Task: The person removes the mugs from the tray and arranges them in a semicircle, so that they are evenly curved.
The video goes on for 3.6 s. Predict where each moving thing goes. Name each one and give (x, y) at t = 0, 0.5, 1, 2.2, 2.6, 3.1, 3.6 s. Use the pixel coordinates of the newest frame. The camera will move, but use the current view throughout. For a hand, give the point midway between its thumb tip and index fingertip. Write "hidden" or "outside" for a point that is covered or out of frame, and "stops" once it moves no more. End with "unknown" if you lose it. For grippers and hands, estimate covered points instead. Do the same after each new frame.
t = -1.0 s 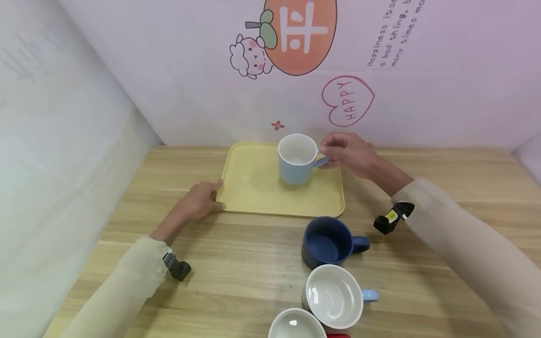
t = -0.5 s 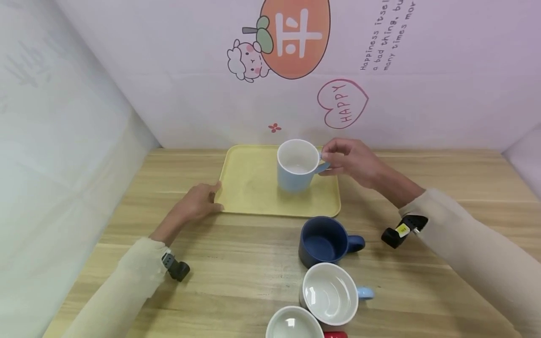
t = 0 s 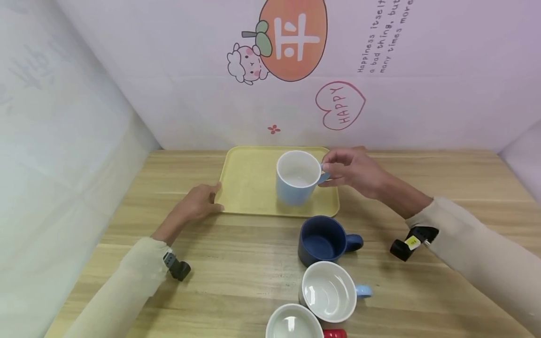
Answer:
light blue mug with white interior: (298, 177) (291, 194) (287, 208) (283, 222) stops
right hand: (326, 169) (321, 184) (317, 196) (312, 208) (311, 213) stops

